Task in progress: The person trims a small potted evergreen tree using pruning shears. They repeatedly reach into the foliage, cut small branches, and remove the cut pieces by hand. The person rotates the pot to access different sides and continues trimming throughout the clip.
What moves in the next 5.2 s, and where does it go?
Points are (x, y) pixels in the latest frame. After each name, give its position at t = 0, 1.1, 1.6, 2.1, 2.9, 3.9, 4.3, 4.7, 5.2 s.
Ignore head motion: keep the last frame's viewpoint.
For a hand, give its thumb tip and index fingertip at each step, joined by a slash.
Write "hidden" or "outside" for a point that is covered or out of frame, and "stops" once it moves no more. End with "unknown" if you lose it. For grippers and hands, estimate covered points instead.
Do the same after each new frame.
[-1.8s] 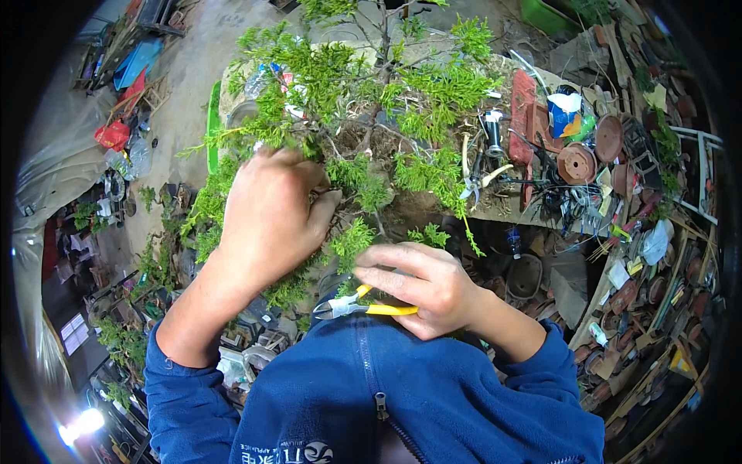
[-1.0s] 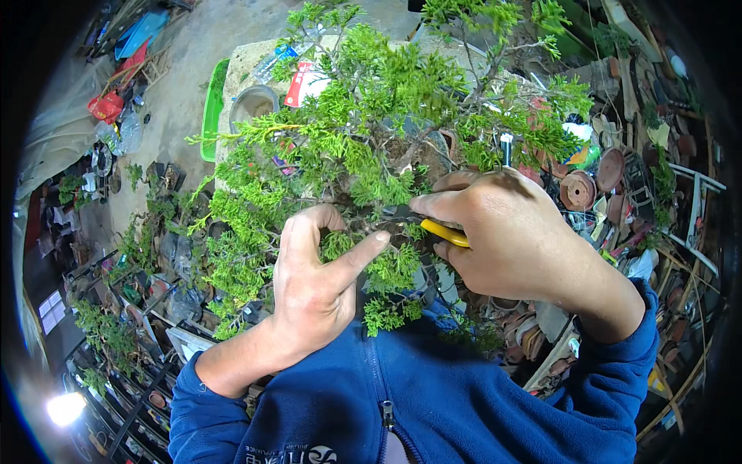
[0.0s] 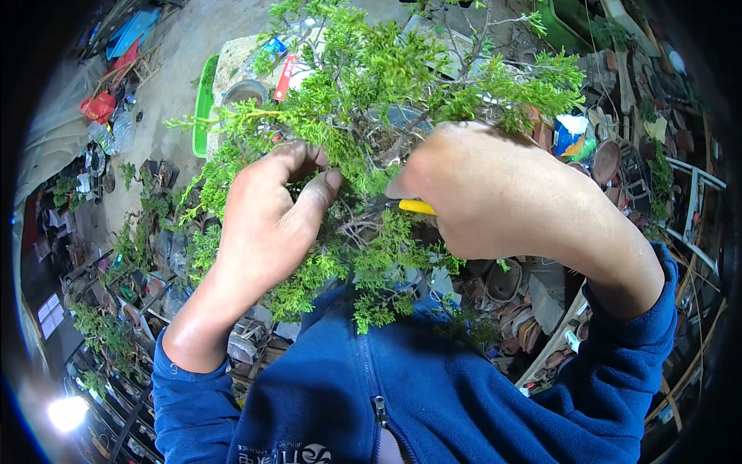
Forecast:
yellow-handled pruning cutters: (406, 205) (530, 207) (519, 211) (474, 210) (476, 216) (459, 214) (461, 217) (465, 217) (455, 205)
left hand: (330, 181)/(319, 172) (222, 132)/(255, 102) (347, 265)/(332, 213) (368, 191)/(344, 183) (373, 187)/(335, 186) (369, 194)/(346, 192) (326, 148)/(315, 152) (296, 178)/(299, 166) (371, 188)/(360, 185)
right hand: (460, 212)/(440, 206) (536, 217)/(528, 195) (519, 227)/(514, 189) (475, 221)/(466, 189) (465, 225)/(465, 201) (450, 229)/(446, 205) (453, 232)/(449, 209) (453, 231)/(448, 211) (433, 207)/(432, 196)

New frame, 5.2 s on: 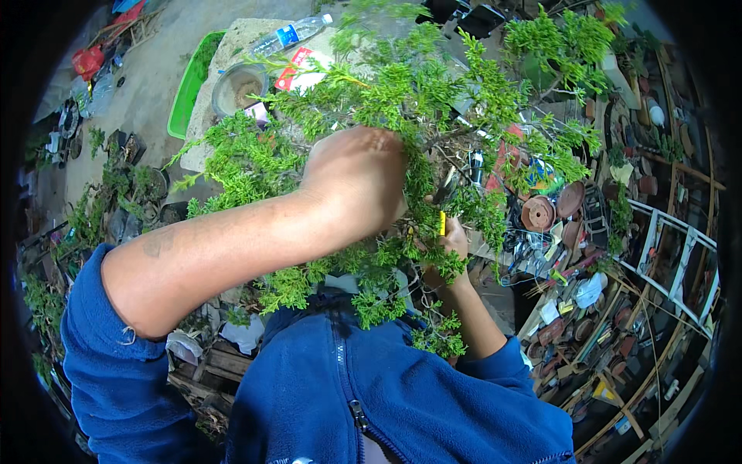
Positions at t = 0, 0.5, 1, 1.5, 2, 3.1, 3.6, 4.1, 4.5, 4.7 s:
potted juniper bonsai tree: (417, 145) (417, 145) (359, 150) (368, 131) (363, 119) (355, 115) (356, 118) (356, 131) (361, 127) (348, 107)
yellow-handled pruning cutters: (442, 220) (441, 225) (444, 208) (486, 196) (477, 190) (471, 191) (468, 195) (465, 210) (466, 213) (468, 216)
left hand: (379, 190)/(368, 187) (166, 80)/(150, 67) (299, 192)/(299, 175) (343, 157)/(346, 125) (316, 111)/(308, 98) (289, 112)/(282, 99) (366, 138)/(346, 114) (384, 165)/(349, 146) (386, 176)/(356, 154) (384, 175)/(361, 152)
right hand: (421, 219)/(420, 209) (429, 234)/(425, 219) (432, 221)/(443, 193) (472, 201)/(489, 189) (466, 190)/(487, 183) (461, 190)/(482, 183) (463, 193)/(478, 188) (463, 203)/(466, 202) (437, 226)/(454, 215) (373, 256)/(382, 257)

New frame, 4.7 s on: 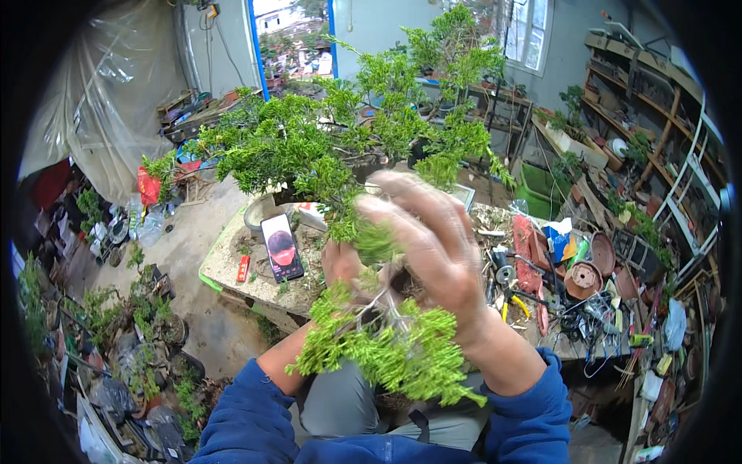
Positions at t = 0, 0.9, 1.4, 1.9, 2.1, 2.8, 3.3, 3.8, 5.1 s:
potted juniper bonsai tree: (354, 180) (358, 180) (358, 181) (360, 188) (362, 190) (352, 188) (336, 204) (367, 196) (351, 193)
left hand: (398, 255)/(372, 234) (302, 173)/(308, 159) (336, 226)/(327, 198) (277, 168)/(285, 164) (281, 155)/(292, 171) (294, 177)/(309, 174) (290, 159)/(300, 159) (268, 126)/(266, 127) (316, 214)/(307, 201)
right hand: (386, 274)/(387, 217) (369, 295)/(354, 283) (368, 295)/(355, 286) (376, 300)/(361, 289) (371, 305)/(366, 288) (388, 315)/(384, 283) (453, 282)/(429, 244) (356, 317)/(356, 288) (405, 90)/(377, 34)

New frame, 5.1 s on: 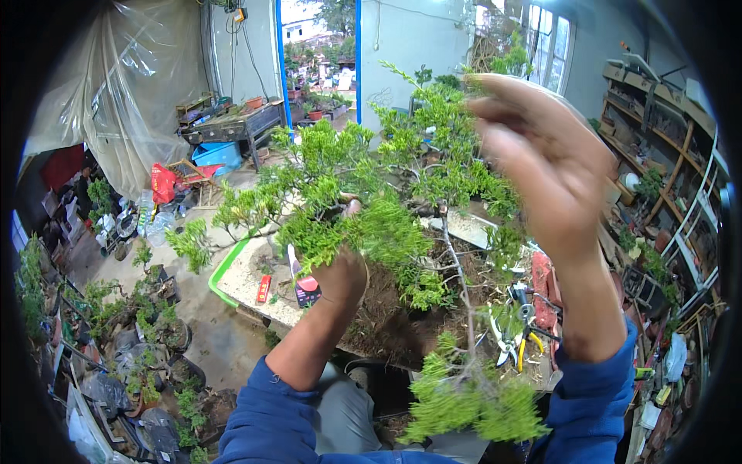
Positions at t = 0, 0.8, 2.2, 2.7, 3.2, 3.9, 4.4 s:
potted juniper bonsai tree: (388, 226) (396, 221) (389, 244) (392, 232) (398, 215) stops
left hand: (351, 244)/(342, 229) (343, 228)/(337, 210) (285, 163)/(284, 143) (287, 172)/(284, 148) (293, 181)/(289, 159) (289, 183)/(286, 162) (295, 188)/(291, 167)
right hand: (492, 151)/(472, 86) (394, 139)/(402, 137) (484, 162)/(489, 163) (481, 146)/(467, 153) (460, 178)/(469, 183) (465, 179)/(471, 203) (474, 191)/(473, 191)

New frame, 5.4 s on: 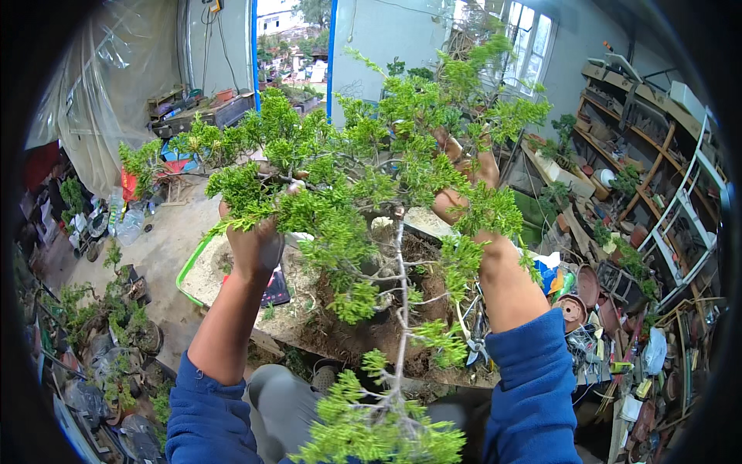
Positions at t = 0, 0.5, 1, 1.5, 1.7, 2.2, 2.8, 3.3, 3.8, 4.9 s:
potted juniper bonsai tree: (365, 209) (374, 211) (370, 213) (367, 216) (363, 218) (364, 227) (373, 225) (376, 225) (367, 219) (350, 230)
left hand: (275, 196)/(270, 178) (279, 194)/(281, 178) (267, 204)/(280, 186) (264, 192)/(274, 174) (276, 202)/(276, 177) (288, 207)/(287, 186) (283, 189)/(282, 175) (298, 205)/(296, 190) (302, 213)/(297, 204) (313, 186)/(291, 165)
right hand: (488, 137)/(436, 126) (440, 174)/(440, 124) (439, 150)/(435, 135) (509, 144)/(501, 136) (435, 120)/(431, 76) (363, 143)/(361, 112) (365, 135)/(374, 121) (362, 140)/(391, 132) (361, 148)/(371, 110) (387, 271)/(350, 224)

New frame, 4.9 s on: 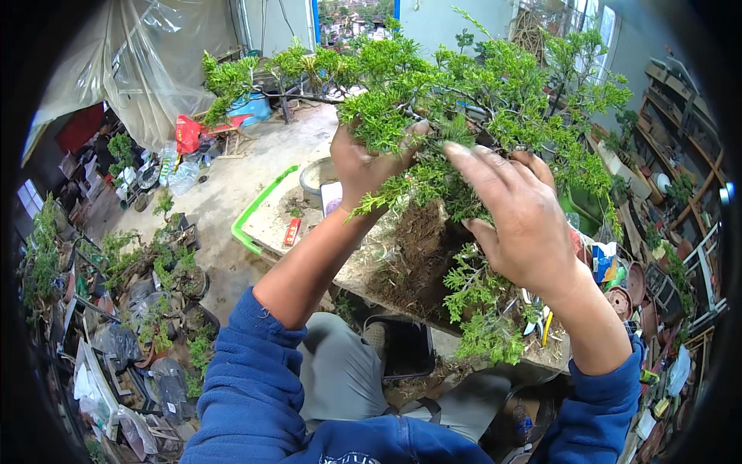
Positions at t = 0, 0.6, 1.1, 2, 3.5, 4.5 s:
potted juniper bonsai tree: (446, 174) (444, 165) (438, 165) (469, 189) (462, 158) (462, 158)
yellow-handled pruning cutters: (547, 322) (547, 322) (547, 322) (547, 322) (418, 266) (376, 263)
left hand: (417, 126)/(394, 104) (382, 140)/(366, 124) (335, 124)/(324, 108) (320, 158)/(319, 138) (334, 176)/(328, 161) (312, 173)/(323, 177)
right hand: (480, 218)/(457, 164) (478, 219)/(456, 184) (478, 217)/(458, 182) (504, 172)/(498, 124) (422, 297)/(414, 242) (378, 295)/(357, 249)

